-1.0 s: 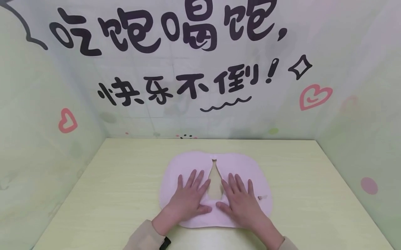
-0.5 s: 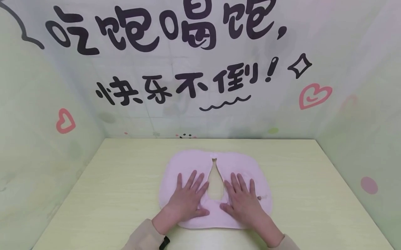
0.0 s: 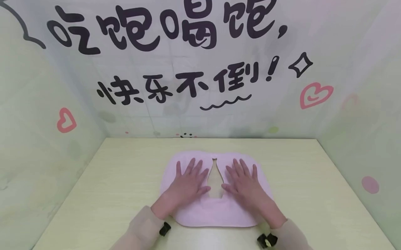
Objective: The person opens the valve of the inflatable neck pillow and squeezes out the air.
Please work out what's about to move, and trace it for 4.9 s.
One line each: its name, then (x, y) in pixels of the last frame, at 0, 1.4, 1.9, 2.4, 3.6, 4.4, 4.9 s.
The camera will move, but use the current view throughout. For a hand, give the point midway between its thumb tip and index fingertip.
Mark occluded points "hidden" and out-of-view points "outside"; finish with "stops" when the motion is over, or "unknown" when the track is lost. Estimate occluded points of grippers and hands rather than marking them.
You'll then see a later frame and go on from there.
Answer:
left hand: (203, 177) (203, 159) (201, 158) (199, 161) (200, 163) (201, 170) unknown
right hand: (220, 175) (217, 163) (219, 163) (220, 163) (220, 164) (219, 170) (219, 173)

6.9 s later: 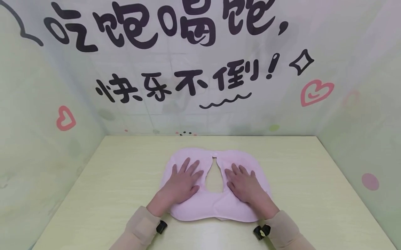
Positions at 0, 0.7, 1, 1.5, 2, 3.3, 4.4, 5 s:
left hand: (195, 179) (194, 185) (193, 186) (193, 188) (193, 185) (203, 198) (206, 160) (201, 158)
right hand: (222, 176) (221, 180) (221, 182) (221, 183) (218, 179) (213, 201) (215, 162) (215, 164)

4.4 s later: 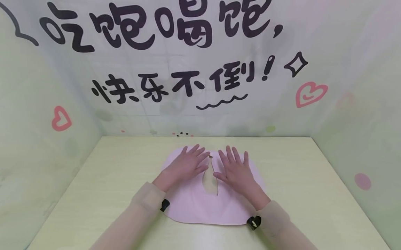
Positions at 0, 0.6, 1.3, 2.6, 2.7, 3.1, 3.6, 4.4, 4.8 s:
left hand: (203, 160) (198, 159) (197, 161) (194, 174) (194, 174) (195, 175) (194, 175) (195, 193) (194, 195)
right hand: (212, 162) (212, 165) (212, 166) (215, 178) (215, 178) (216, 179) (216, 179) (213, 191) (213, 192)

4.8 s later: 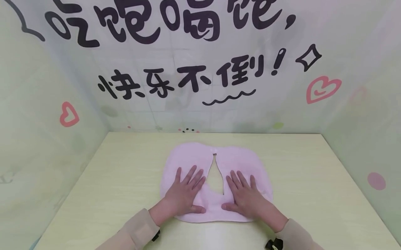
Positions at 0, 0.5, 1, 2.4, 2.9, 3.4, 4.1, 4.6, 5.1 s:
left hand: (200, 193) (200, 193) (204, 161) (200, 159) (191, 162) (194, 179) (195, 183) (200, 188) (203, 205)
right hand: (219, 190) (218, 189) (219, 166) (219, 161) (225, 166) (224, 172) (224, 172) (222, 180) (216, 217)

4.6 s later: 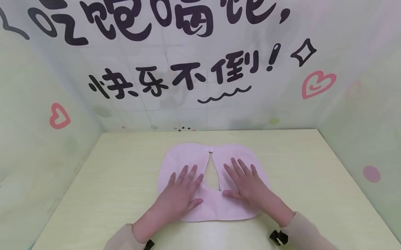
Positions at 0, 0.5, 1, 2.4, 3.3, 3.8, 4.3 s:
pink inflatable neck pillow: (213, 183) (214, 182) (213, 182) (213, 182) (212, 183) (215, 173) (215, 174)
left hand: (197, 187) (200, 204) (201, 207) (170, 148) (164, 151) (165, 146) (165, 148)
right hand: (219, 178) (213, 217) (213, 219) (260, 140) (249, 156) (250, 145) (250, 147)

